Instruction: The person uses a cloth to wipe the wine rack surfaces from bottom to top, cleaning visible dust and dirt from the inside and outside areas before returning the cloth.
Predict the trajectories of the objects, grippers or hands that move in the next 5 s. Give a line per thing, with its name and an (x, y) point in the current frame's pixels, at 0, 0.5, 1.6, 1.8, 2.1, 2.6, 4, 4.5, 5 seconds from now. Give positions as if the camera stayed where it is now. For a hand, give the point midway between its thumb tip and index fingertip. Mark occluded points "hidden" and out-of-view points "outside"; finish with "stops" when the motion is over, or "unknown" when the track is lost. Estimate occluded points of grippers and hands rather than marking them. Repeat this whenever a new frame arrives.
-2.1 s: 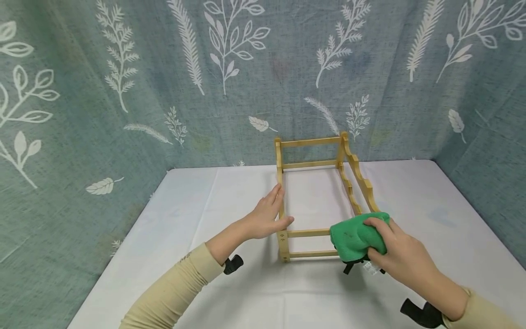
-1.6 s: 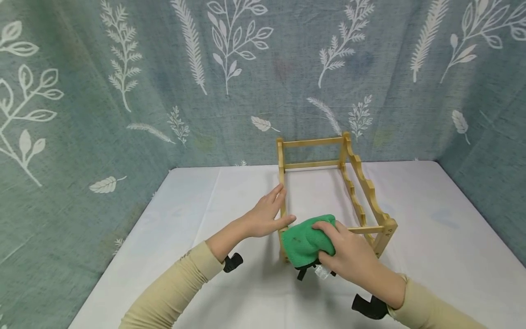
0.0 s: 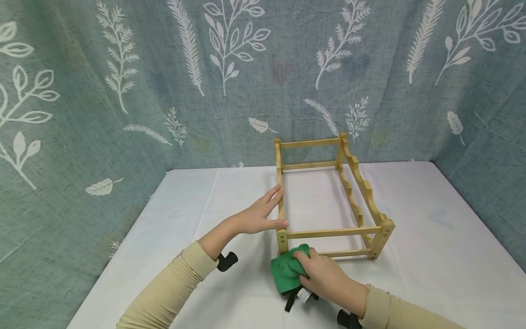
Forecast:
green cleaning cloth: (291, 270) (314, 240) (435, 210) (424, 193) (388, 164) (323, 156) (325, 169) (290, 176) (292, 169)
left hand: (276, 203) (277, 204) (274, 219) (274, 218) (270, 218) (275, 207) (279, 212) stops
right hand: (286, 264) (313, 237) (432, 196) (416, 181) (379, 153) (315, 147) (316, 165) (284, 171) unknown

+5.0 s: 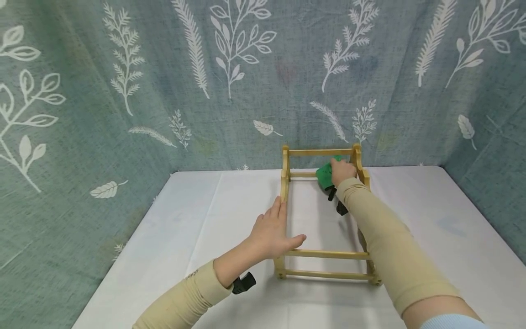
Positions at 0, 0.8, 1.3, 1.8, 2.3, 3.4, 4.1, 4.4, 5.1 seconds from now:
green cleaning cloth: (297, 172) (300, 160) (331, 158) (297, 159) (326, 155) (378, 148) (425, 214) (431, 238) (440, 248)
left hand: (285, 216) (286, 217) (285, 216) (284, 217) (284, 216) (283, 216) (279, 214) (274, 215) (269, 228)

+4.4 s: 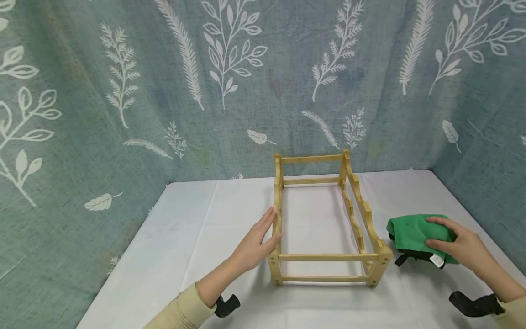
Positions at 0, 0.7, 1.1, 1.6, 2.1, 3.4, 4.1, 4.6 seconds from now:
green cleaning cloth: (421, 239) (429, 248) (435, 238) stops
wooden wine rack: (321, 217) (321, 217) (321, 218) (304, 221) (302, 219) (311, 210) (296, 200) (295, 197)
left hand: (269, 220) (264, 233) (262, 246) (237, 226) (228, 213) (247, 242) (224, 215) unknown
right hand: (415, 226) (407, 228) (373, 256) (330, 272) (325, 228) (371, 201) (353, 207) unknown

